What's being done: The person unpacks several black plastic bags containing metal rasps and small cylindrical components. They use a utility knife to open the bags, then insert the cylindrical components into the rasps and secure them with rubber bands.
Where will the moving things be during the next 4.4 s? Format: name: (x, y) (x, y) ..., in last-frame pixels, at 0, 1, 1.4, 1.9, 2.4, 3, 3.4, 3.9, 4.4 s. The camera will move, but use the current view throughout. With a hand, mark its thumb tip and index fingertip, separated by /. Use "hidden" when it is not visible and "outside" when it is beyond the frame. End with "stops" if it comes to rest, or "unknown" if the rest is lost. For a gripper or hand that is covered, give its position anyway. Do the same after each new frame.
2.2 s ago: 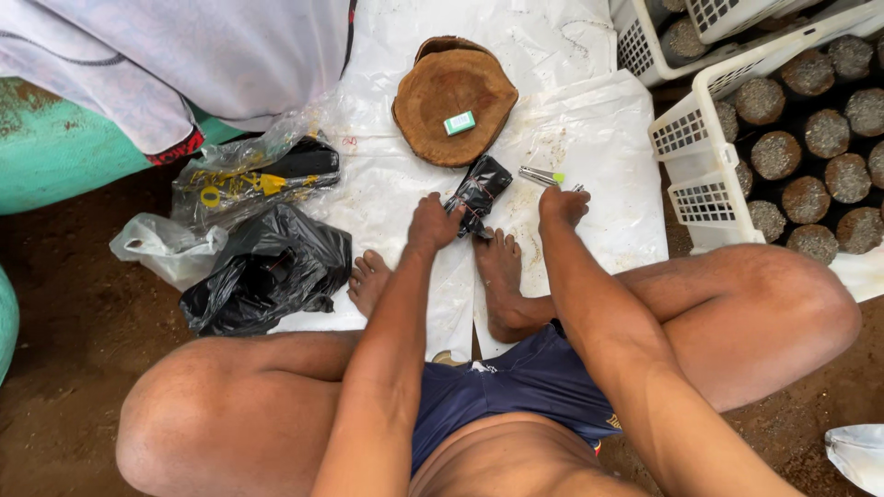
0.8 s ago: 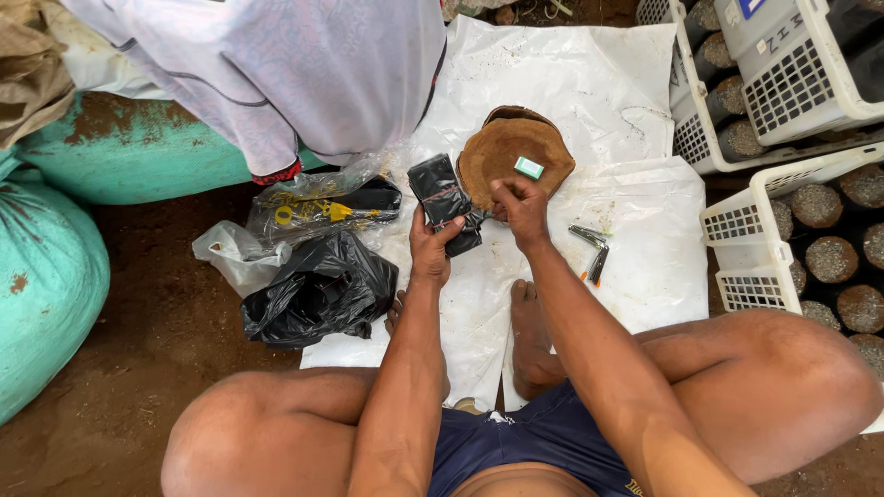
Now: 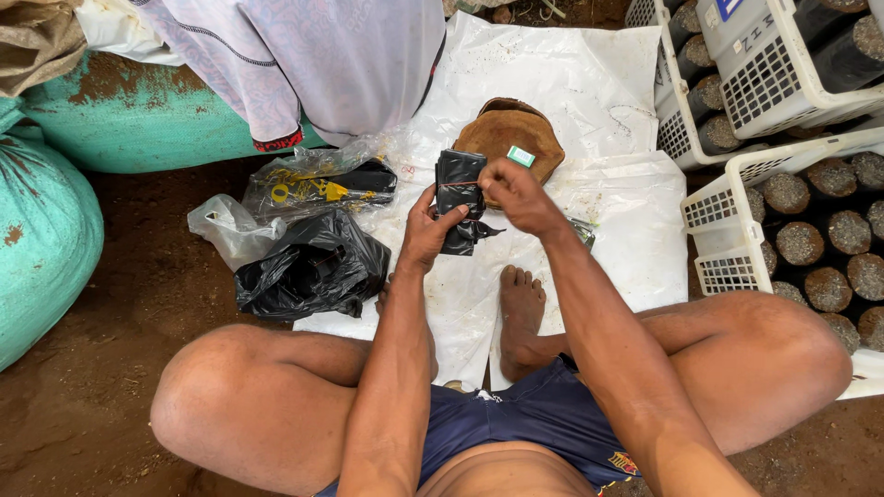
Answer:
stack of folded black plastic bags: (459, 200) (466, 174) (468, 184) (475, 203) (480, 210) (485, 185) (499, 185) (486, 181) (458, 194)
red rubber band: (463, 184) hidden hidden hidden hidden hidden hidden (597, 266) (597, 266)
red rubber band: hidden hidden hidden (478, 193) (539, 197) (596, 201) (601, 222) (607, 249) (613, 274)
left hand: (468, 205)/(456, 174) (464, 180)/(453, 147) (480, 207)/(458, 160) (479, 224)/(472, 174) (483, 226)/(486, 194) (502, 194)/(489, 174) (516, 189)/(499, 171) (504, 180)/(479, 166) (470, 187)/(446, 180)
right hand: (482, 181)/(484, 184) (483, 177)/(484, 171) (475, 200)/(479, 203) (498, 169)/(502, 164) (583, 138)/(585, 140) (599, 201)/(598, 193) (620, 251)/(630, 248) (589, 224)/(597, 228) (482, 211)/(481, 213)

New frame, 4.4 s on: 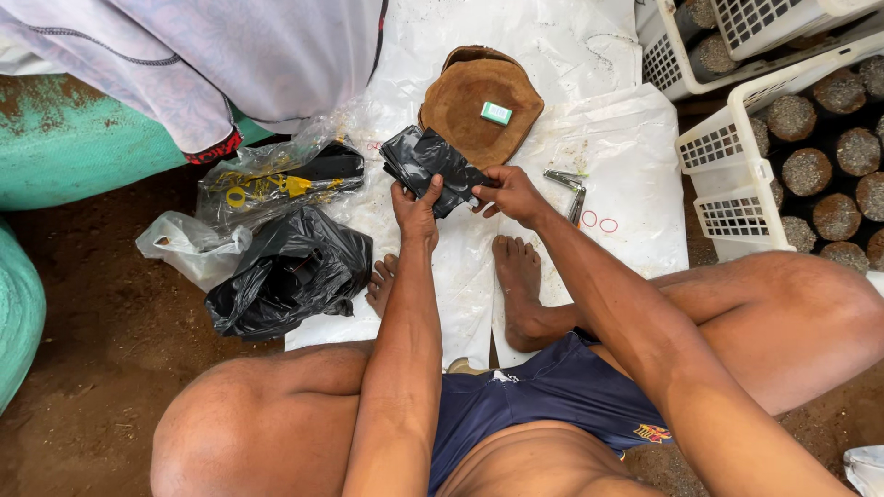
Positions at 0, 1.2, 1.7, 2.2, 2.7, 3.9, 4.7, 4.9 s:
stack of folded black plastic bags: (431, 170) (428, 190) (421, 204) (424, 218) (463, 237) stops
flat black plastic bag with punched holes: hidden hidden (454, 178) (454, 181) (448, 173) (453, 157) (422, 78) (434, 59)
crumpled black plastic wrapper strip: (459, 177) (496, 153) stops
left hand: (443, 159)/(415, 154) (435, 176)/(423, 162) (410, 175)/(419, 168) (412, 177)/(392, 179) (437, 149)/(446, 141) (457, 154)/(449, 127) (438, 69)/(426, 30) (454, 49)/(440, 19)
right hand: (460, 183)/(460, 184) (442, 187)/(440, 171) (454, 180)/(448, 166) (453, 174)/(445, 166) (460, 161)/(456, 166) (493, 152)/(489, 146) (443, 81)/(442, 66) (449, 80)/(453, 55)

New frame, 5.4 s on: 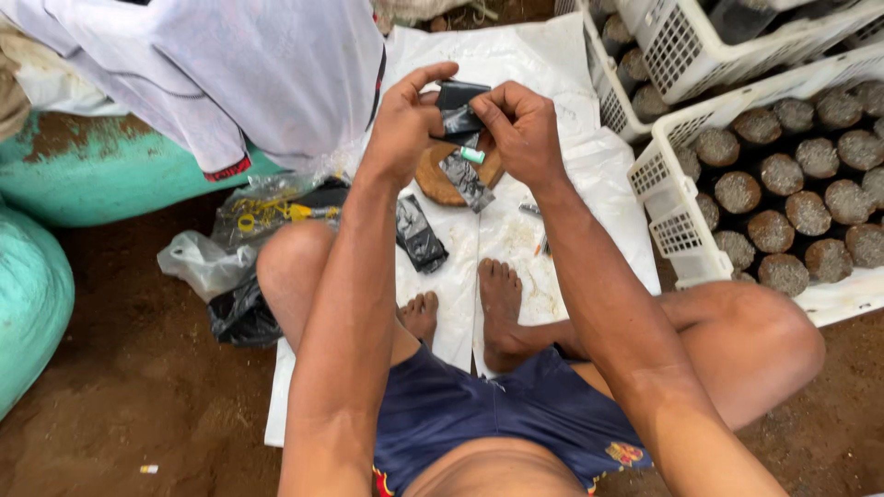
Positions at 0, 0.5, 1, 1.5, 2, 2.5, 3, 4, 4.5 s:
flat black plastic bag with punched holes: (463, 108) (473, 114) (472, 144) (524, 128) (450, 137) (445, 141) (453, 151) (435, 118) (437, 117)
orange-tipped metal stapler: (544, 246) (544, 246) (544, 246) (544, 246) (532, 226) (518, 206) (514, 163) (496, 174) (507, 161)
left hand: (441, 121)/(457, 67) (473, 131)/(468, 86) (474, 155)/(473, 113) (507, 121)/(514, 95) (444, 135)/(440, 111) (438, 137)/(430, 113) (453, 140)/(447, 131) (456, 149)/(433, 109) (462, 152)/(436, 103)
right hand: (477, 103)/(478, 113) (472, 149)/(470, 113) (484, 157)/(484, 144) (549, 127)/(544, 126) (545, 244)/(542, 240) (516, 217)/(514, 212) (495, 173)/(496, 162) (500, 174)/(482, 162) (505, 161)/(488, 153)

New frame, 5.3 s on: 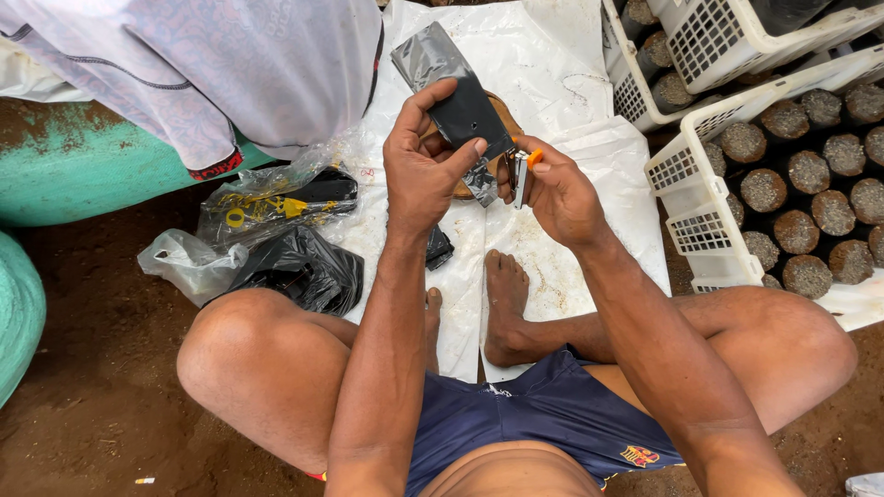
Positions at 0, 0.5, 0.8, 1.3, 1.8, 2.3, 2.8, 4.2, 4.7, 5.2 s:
flat black plastic bag with punched holes: (453, 94) (465, 117) (476, 124) (452, 104) (454, 110) (463, 114) (467, 117) (473, 123) (477, 128) (463, 127)
orange-tipped metal stapler: (522, 175) (551, 163) (557, 162) (529, 175) (516, 183) (517, 183) (521, 181) (502, 194) (541, 167) (546, 167)
left hand: (484, 143)/(454, 84) (493, 149)/(463, 95) (489, 136)/(475, 109) (484, 142)/(453, 92) (488, 146)/(460, 97) (497, 151)/(470, 103) (495, 148)/(470, 104) (478, 137)/(466, 107) (458, 143)/(472, 108) (455, 121)/(474, 139)
right hand: (539, 165)/(502, 144) (524, 159)/(514, 152) (522, 153)/(530, 166) (540, 158)/(508, 149) (526, 161)/(502, 159) (525, 155)/(504, 160) (525, 154)/(507, 159) (504, 173)/(488, 175) (511, 169)/(505, 164) (504, 178)/(515, 161)

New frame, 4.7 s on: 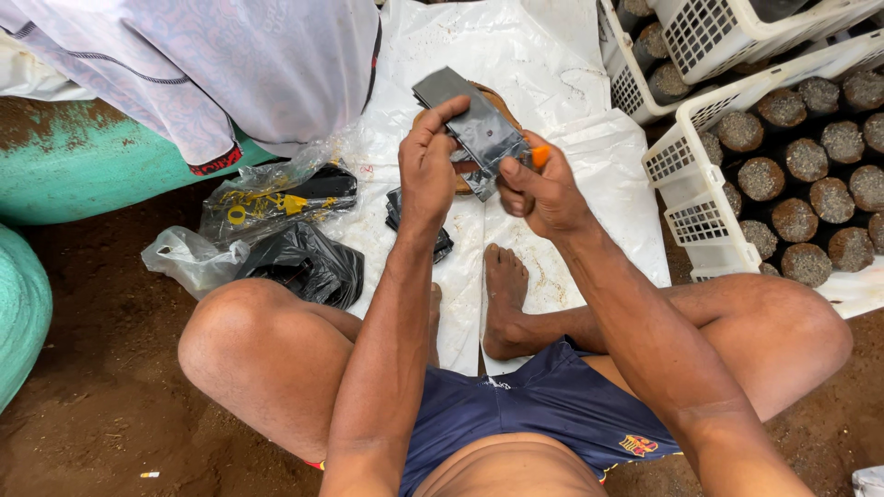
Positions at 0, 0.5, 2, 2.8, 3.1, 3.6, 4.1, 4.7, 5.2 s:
flat black plastic bag with punched holes: (472, 120) (459, 120) (494, 123) (476, 118) (477, 119) (477, 115) (478, 115) (481, 115) (488, 126)
orange-tipped metal stapler: (536, 157) (542, 158) (569, 141) (531, 189) (534, 182) (567, 165) (562, 154) stops
left hand: (454, 136)/(468, 101) (451, 113)/(470, 131) (497, 189)/(496, 104) (477, 142)/(474, 95) (479, 140)/(477, 101) (483, 136)/(466, 93) (491, 135)/(469, 95) (493, 137)/(476, 99) (492, 142)/(489, 111)
right hand: (507, 159)/(500, 155) (500, 169)/(512, 153) (537, 138)/(541, 153) (502, 170)/(501, 145) (515, 157)/(513, 145) (523, 155)/(531, 151) (517, 149)/(522, 145) (527, 138)/(526, 153) (540, 134)/(553, 146)

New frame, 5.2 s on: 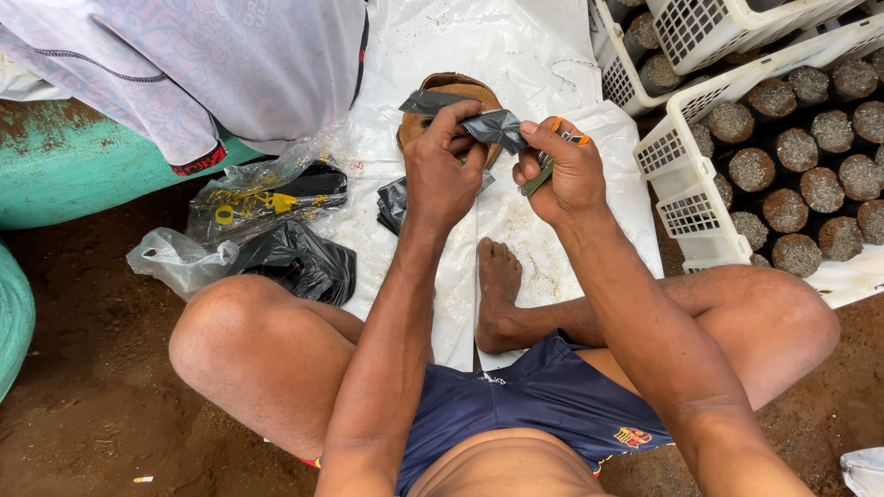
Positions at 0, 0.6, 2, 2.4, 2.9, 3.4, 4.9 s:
flat black plastic bag with punched holes: (477, 120) (475, 124) (475, 93) (475, 93) (475, 96) (476, 93) (467, 101)
orange-tipped metal stapler: (552, 152) (550, 153) (526, 150) (524, 151) (524, 151) (509, 167) (535, 133)
left hand: (481, 137)/(477, 105) (472, 133)/(469, 103) (491, 143)/(462, 68) (490, 145)/(461, 69) (472, 123)/(460, 77) (470, 117)/(458, 74) (448, 121)/(446, 77)
right hand: (529, 127)/(543, 140) (522, 139)/(537, 142) (531, 129)/(513, 126) (529, 129)/(513, 127) (525, 131)/(511, 129) (515, 153)/(496, 144) (533, 147)/(525, 142)

